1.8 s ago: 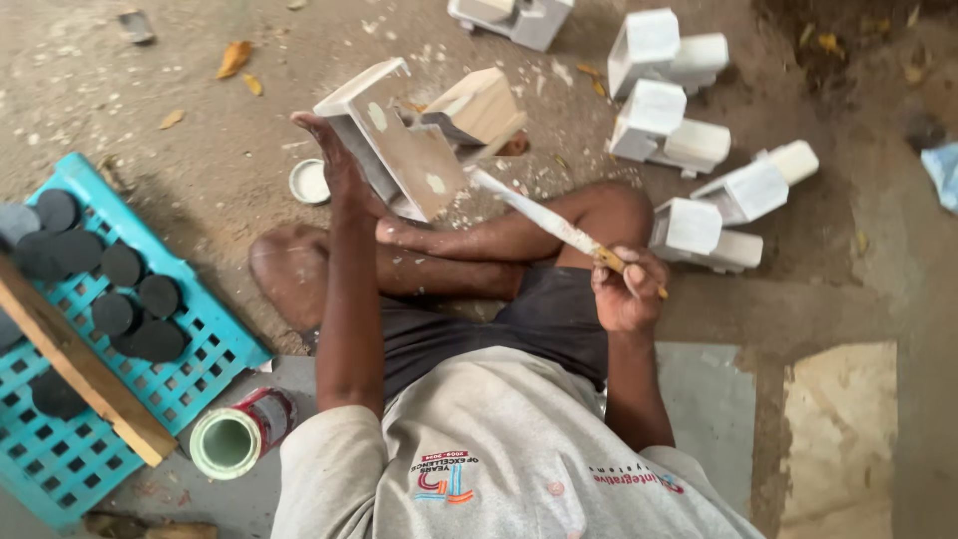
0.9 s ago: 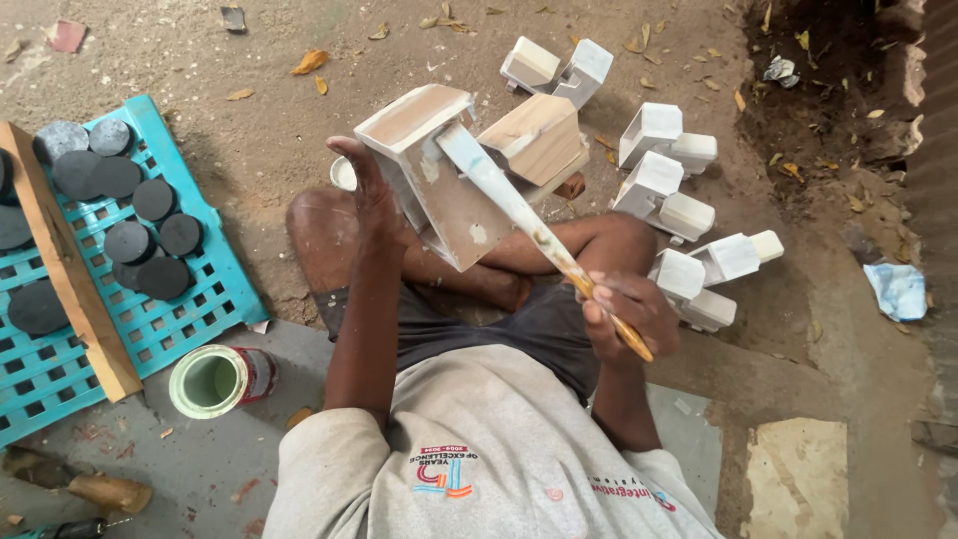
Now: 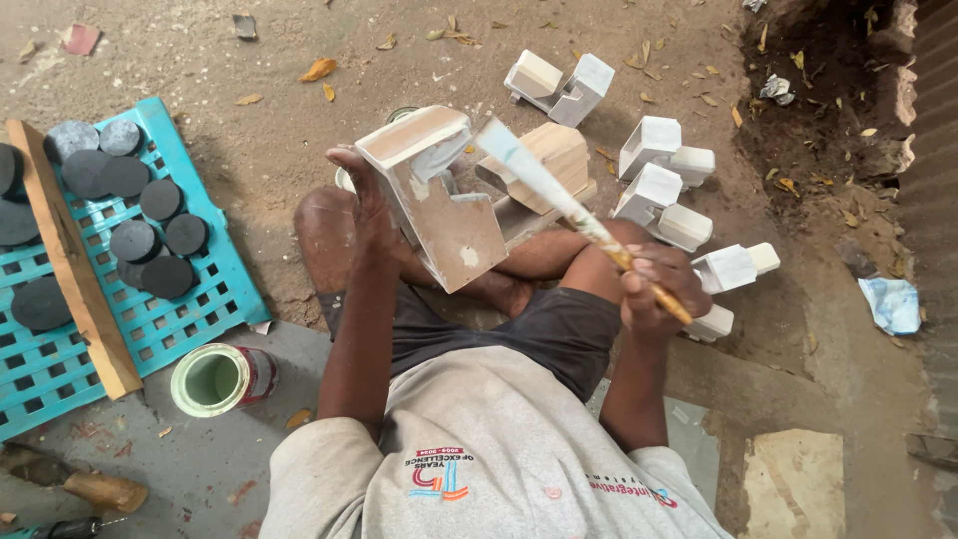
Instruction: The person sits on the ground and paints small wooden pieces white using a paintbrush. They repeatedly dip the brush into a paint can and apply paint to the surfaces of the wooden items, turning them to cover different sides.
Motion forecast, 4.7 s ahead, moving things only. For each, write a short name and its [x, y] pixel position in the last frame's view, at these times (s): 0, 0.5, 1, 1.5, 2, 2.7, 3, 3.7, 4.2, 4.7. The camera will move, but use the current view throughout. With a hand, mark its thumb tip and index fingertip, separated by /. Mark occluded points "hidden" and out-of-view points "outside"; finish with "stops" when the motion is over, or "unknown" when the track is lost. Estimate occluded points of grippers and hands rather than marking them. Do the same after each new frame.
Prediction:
wooden toy truck with bare wood tank: [470, 189] [474, 199] [468, 190] [470, 191] [455, 172] [444, 165] [445, 159] [422, 157] [428, 161] [414, 169]
long wooden-handled paintbrush: [585, 222] [607, 223] [548, 296] [538, 295] [538, 323] [533, 331] [509, 294] [568, 272] [591, 267] [604, 259]
left hand: [331, 153]/[417, 124] [337, 164]/[417, 137] [344, 175]/[416, 144] [339, 177]/[405, 152] [330, 158]/[397, 129] [312, 148]/[379, 119] [305, 152]/[371, 120] [280, 160]/[362, 121] [290, 159]/[364, 135] [297, 159]/[316, 145]
right hand: [631, 280]/[636, 274] [669, 281]/[676, 267] [597, 339]/[611, 336] [581, 338]/[592, 334] [579, 363]/[593, 360] [563, 388]/[567, 386] [545, 355]/[548, 354] [625, 303]/[632, 292] [646, 291]/[653, 282] [667, 279]/[677, 270]

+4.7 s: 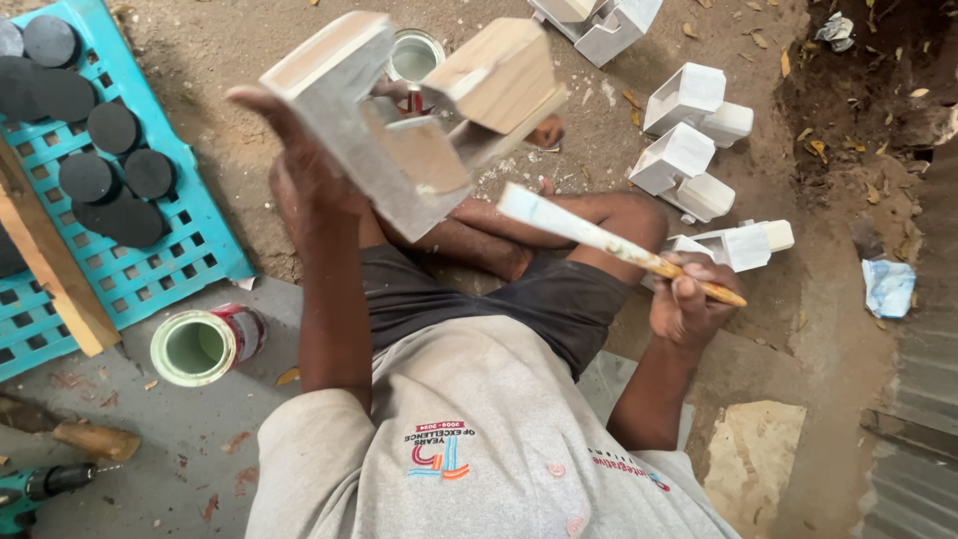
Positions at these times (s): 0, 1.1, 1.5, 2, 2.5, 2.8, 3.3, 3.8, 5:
wooden toy truck with bare wood tank: [415, 123] [217, 150] [211, 149] [209, 150] [215, 154] [218, 153] [226, 143] [270, 117] [299, 111]
long wooden-handled paintbrush: [621, 249] [432, 57] [422, 49] [431, 56] [458, 60] [474, 61] [467, 92] [556, 154] [472, 241]
left hand: [267, 110]/[293, 76] [61, 149]/[125, 101] [81, 145]/[144, 111] [80, 143]/[140, 114] [91, 146]/[152, 119] [73, 146]/[131, 112] [82, 181]/[155, 139] [166, 148]/[65, 136] [187, 141]/[71, 118]
right hand: [687, 282]/[699, 273] [422, 60]/[430, 48] [408, 50]/[413, 43] [417, 55]/[424, 50] [464, 54]/[470, 50] [485, 55]/[492, 55] [478, 113]/[475, 101] [600, 202]/[608, 202] [543, 300]/[549, 297]

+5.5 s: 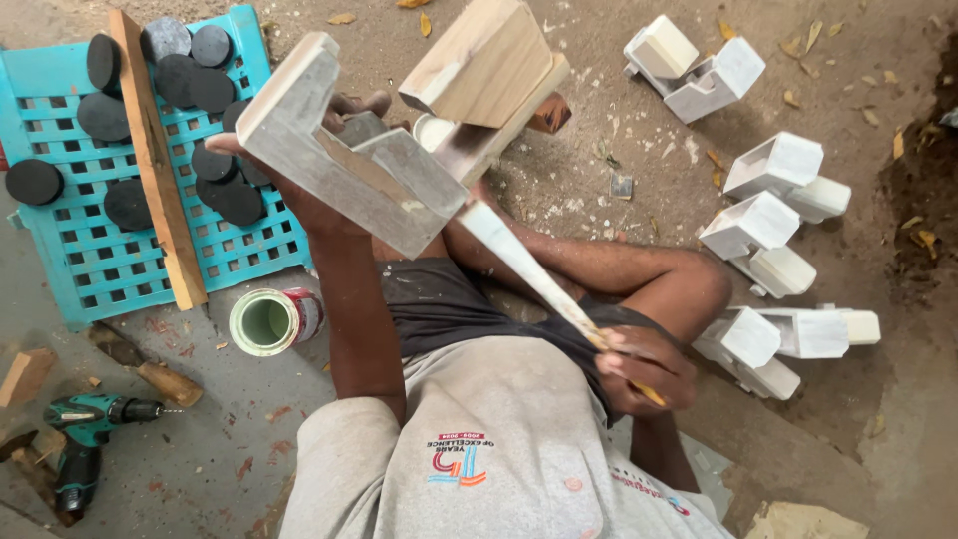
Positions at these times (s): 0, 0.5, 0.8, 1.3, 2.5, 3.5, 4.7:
wooden toy truck with bare wood tank: [401, 135] [413, 135] [428, 135] [426, 129] [442, 133] stops
long wooden-handled paintbrush: [551, 295] [534, 273] [507, 243] [568, 288] [564, 239] [571, 253] [527, 245]
left hand: [321, 165]/[239, 117] [285, 159]/[273, 95] [276, 154]/[304, 88] [254, 143]/[353, 88] [401, 140]/[268, 121] [417, 150]/[272, 133] [280, 149]/[342, 66]
right hand: [600, 356]/[611, 355] [588, 340]/[597, 336] [565, 319]/[573, 314] [643, 357]/[650, 345] [645, 315]/[641, 297] [666, 315]/[657, 303] [614, 299]/[608, 282]

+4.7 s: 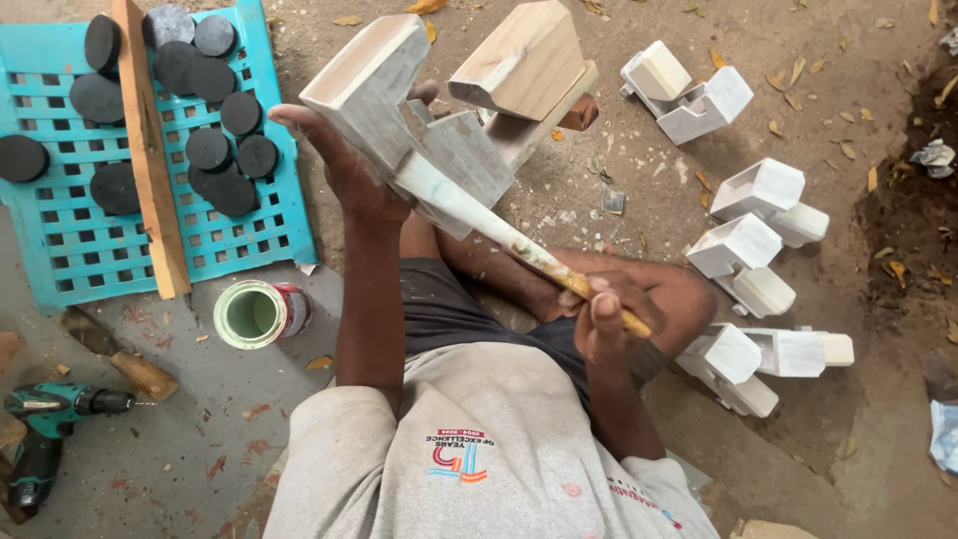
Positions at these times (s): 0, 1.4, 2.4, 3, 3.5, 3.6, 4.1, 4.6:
wooden toy truck with bare wood tank: [446, 127] [345, 150] [323, 152] [326, 158] [335, 159] [339, 161] [362, 154] [432, 147]
long wooden-handled paintbrush: [524, 249] [556, 112] [517, 110] [558, 110] [558, 117] [548, 122] [626, 164] [540, 231]
left hand: [286, 136]/[353, 61] [179, 187]/[246, 107] [160, 187]/[236, 106] [163, 190]/[240, 109] [169, 189]/[248, 108] [171, 188]/[248, 106] [204, 180]/[280, 107] [270, 146]/[362, 91]
right hand: [607, 306]/[602, 289] [563, 112]/[574, 116] [504, 95]/[515, 102] [574, 93]/[581, 101] [575, 124]/[577, 122] [559, 136]/[560, 131] [652, 189]/[662, 181] [608, 299]/[618, 289]

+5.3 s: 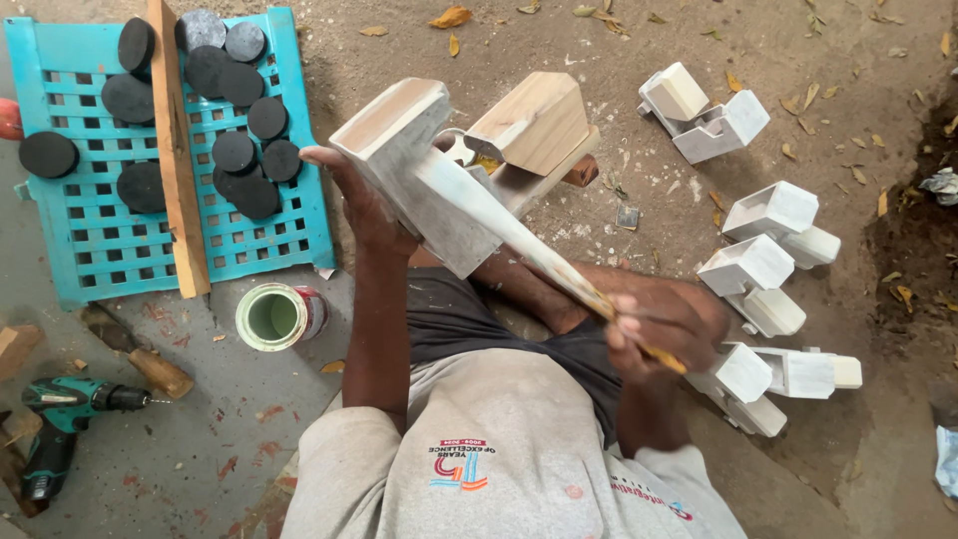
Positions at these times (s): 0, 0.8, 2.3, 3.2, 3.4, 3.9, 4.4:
wooden toy truck with bare wood tank: [464, 165] [457, 161] [487, 165] [485, 167] [480, 164] stops
long wooden-handled paintbrush: [551, 264] [575, 301] [578, 282] [550, 285] [596, 321] [602, 322] [570, 342]
left hand: [306, 159]/[398, 108] [288, 155]/[391, 107] [457, 186]/[335, 141] [335, 151]/[423, 105] [330, 151]/[416, 105] [374, 149]/[375, 105] [449, 168]/[335, 132]
right hand: [622, 334]/[632, 329] [626, 358]/[638, 353] [633, 350]/[641, 349] [611, 350]/[623, 346] [645, 380]/[656, 378] [646, 369]/[659, 370] [623, 393]/[627, 386]

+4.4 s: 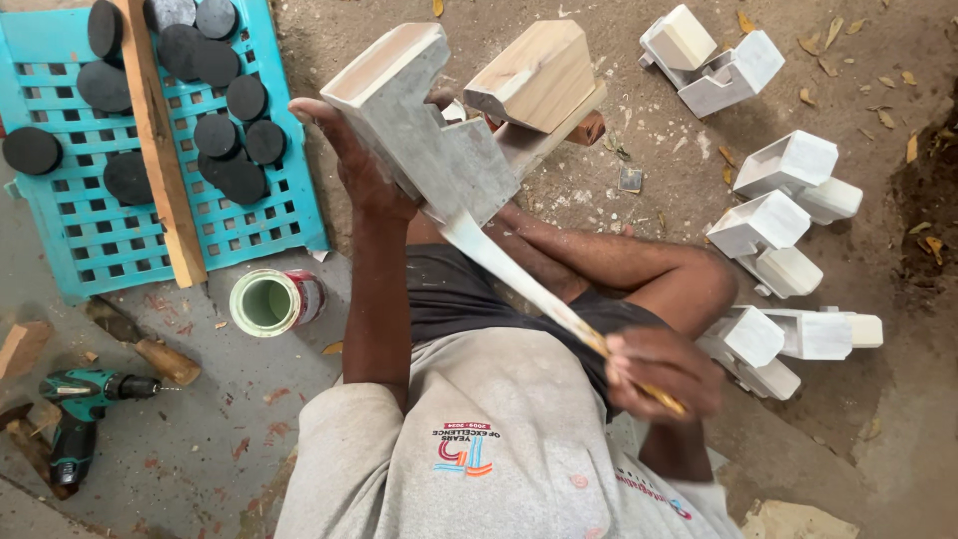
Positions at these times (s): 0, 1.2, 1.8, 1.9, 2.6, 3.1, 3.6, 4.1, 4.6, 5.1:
wooden toy truck with bare wood tank: [461, 123] [460, 118] [469, 129] [469, 133] [477, 139] [496, 136] [509, 197] [513, 212] [504, 223] [548, 251]
long wooden-handled paintbrush: [561, 314] [574, 300] [564, 225] [542, 204] [568, 200] [676, 149] [636, 164] [624, 181] [621, 163] [649, 164]
left hand: [430, 137]/[304, 106] [302, 128]/[360, 72] [436, 142]/[325, 108] [439, 152]/[326, 122] [328, 128]/[407, 82] [397, 133]/[415, 124] [401, 217]/[427, 174] [414, 211]/[439, 177] [422, 216]/[372, 172] [471, 243]/[537, 243]
right hand: [617, 364]/[621, 357] [627, 356]/[635, 358] [623, 307]/[636, 305] [603, 286]/[616, 284] [630, 283]/[642, 278] [583, 256]/[623, 234] [501, 274]/[590, 215] [509, 275]/[560, 245] [508, 269]/[554, 244] [571, 315]/[607, 273]

